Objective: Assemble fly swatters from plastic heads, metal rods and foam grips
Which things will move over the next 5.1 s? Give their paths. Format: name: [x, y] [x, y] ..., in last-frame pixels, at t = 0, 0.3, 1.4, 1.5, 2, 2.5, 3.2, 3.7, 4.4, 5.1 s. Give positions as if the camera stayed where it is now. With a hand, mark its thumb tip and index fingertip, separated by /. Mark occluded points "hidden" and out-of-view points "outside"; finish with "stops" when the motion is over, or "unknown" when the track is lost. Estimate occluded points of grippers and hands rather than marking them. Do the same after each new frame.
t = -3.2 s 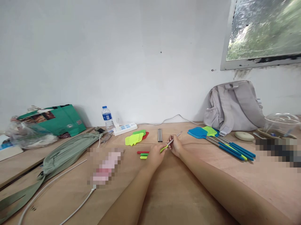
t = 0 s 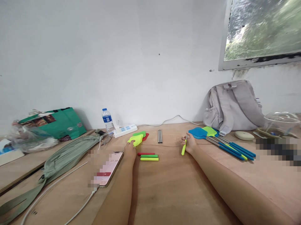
lime foam grip: [184, 149] [193, 158] [187, 156] [187, 156] [188, 155] [186, 152] [188, 153] hidden hidden [211, 149]
telescopic metal rod: [186, 139] [183, 141] [173, 149] [173, 149] [175, 149] [174, 146] [175, 149] [172, 144] [173, 143] [166, 145]
lime plastic swatter head: [135, 140] [134, 133] [152, 137] [152, 138] [153, 138] [154, 136] [151, 139] [143, 138] [133, 141] [117, 141]
left hand: [133, 148]/[135, 142] [130, 138]/[130, 135] [162, 143]/[156, 137] [162, 144]/[157, 137] [165, 145]/[160, 138] [177, 150]/[176, 154] [167, 149]/[168, 146] [156, 145]/[158, 144] [150, 143]/[152, 141] [154, 146]/[157, 146]
right hand: [185, 133]/[187, 137] [185, 146]/[184, 141] [181, 156]/[178, 155] [181, 156]/[178, 155] [181, 154]/[178, 155] [179, 151]/[179, 154] [180, 153]/[175, 150] [186, 148]/[184, 148] [195, 144]/[193, 145] [190, 149]/[192, 152]

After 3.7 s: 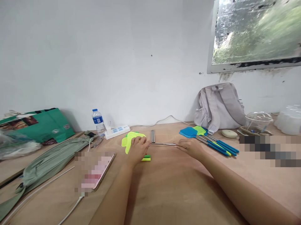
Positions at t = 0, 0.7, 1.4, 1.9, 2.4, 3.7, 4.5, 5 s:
lime foam grip: hidden hidden [199, 147] [218, 137] hidden [244, 137] [237, 136] [240, 135]
telescopic metal rod: [164, 144] [165, 143] [158, 145] [160, 143] [171, 143] [176, 137] [174, 141] [176, 141]
lime plastic swatter head: [135, 139] [125, 142] [107, 143] [92, 150] [93, 150] [98, 137] [96, 150] [97, 149]
left hand: [148, 145]/[150, 144] [142, 144]/[144, 142] [146, 146]/[149, 146] [134, 146]/[135, 147] [134, 147]/[136, 148] [119, 138]/[118, 136] [105, 142]/[110, 138] [101, 141]/[112, 137]
right hand: [177, 147]/[175, 148] [185, 143]/[184, 144] [181, 148]/[183, 151] [197, 140]/[201, 142] unknown

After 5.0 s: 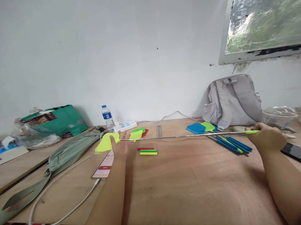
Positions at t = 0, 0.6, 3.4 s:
lime plastic swatter head: [107, 142] [110, 139] [132, 138]
left hand: [111, 135]/[120, 131] [121, 132]/[122, 129] [128, 138]/[125, 135]

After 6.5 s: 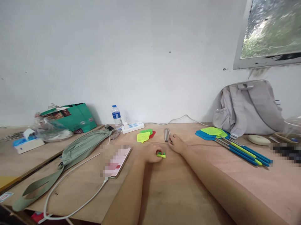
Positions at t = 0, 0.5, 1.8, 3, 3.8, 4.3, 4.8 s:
lime foam grip: [160, 156] [178, 153] [180, 158] [179, 151] [181, 155] [182, 153] [182, 150]
telescopic metal rod: [169, 134] [173, 137] [189, 132] [194, 138] [192, 144] [190, 148] [189, 138]
left hand: [161, 158]/[162, 157] [179, 157]/[180, 156] [179, 149]/[177, 146] [183, 147]/[185, 143] [183, 152]/[185, 150] unknown
right hand: [170, 143]/[169, 141] [176, 142]/[177, 143] [188, 134]/[191, 137] [196, 133]/[194, 140] [200, 136]/[202, 141] [196, 139]/[198, 147] [182, 139]/[182, 145]

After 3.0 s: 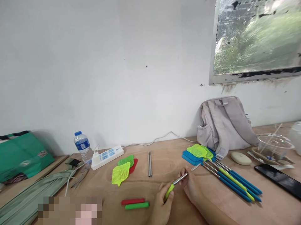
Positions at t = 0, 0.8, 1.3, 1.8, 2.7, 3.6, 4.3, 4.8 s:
lime foam grip: [168, 193] [171, 196] [171, 194] [171, 191] [179, 190] [186, 202] stops
telescopic metal rod: [183, 177] [183, 182] [180, 189] [178, 178] [184, 170] [173, 201] [173, 203] [173, 204]
lime plastic swatter head: [121, 173] [121, 173] [121, 173] [121, 173] [122, 172] [146, 172] [145, 178] [145, 176]
left hand: [173, 192]/[174, 181] [173, 196]/[175, 192] unknown
right hand: [185, 166]/[184, 176] [189, 167]/[193, 174] [186, 172]/[189, 182] [170, 177]/[171, 185] [177, 169]/[180, 175] [187, 217]/[173, 196] [192, 218]/[173, 199] [190, 217]/[173, 198]

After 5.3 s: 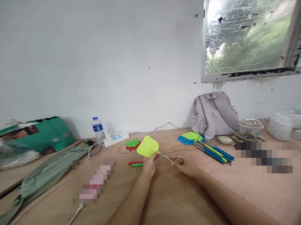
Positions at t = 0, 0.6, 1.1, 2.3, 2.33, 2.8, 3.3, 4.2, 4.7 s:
lime foam grip: hidden hidden hidden hidden hidden hidden [193, 165] [204, 178] hidden
telescopic metal rod: [167, 158] [167, 159] [165, 160] [157, 159] [157, 159] [153, 158] [152, 159] [154, 161] [149, 152]
lime plastic swatter head: [148, 147] [151, 146] [147, 147] [122, 151] [122, 151] [115, 149] [109, 150] [108, 143] [93, 128]
left hand: [159, 152]/[156, 150] [161, 152]/[158, 152] [159, 151]/[161, 156] [135, 150]/[134, 155] [135, 150]/[135, 155] [130, 149]/[127, 154] [122, 147]/[122, 154] [136, 151]/[140, 153] [133, 139]/[136, 148]
right hand: [172, 164]/[168, 159] [170, 163]/[168, 162] [166, 164]/[164, 162] [170, 164]/[170, 166] [170, 164]/[170, 166] [169, 160]/[173, 168] [179, 161]/[185, 169] [178, 172]/[177, 174] [175, 169]/[174, 170]

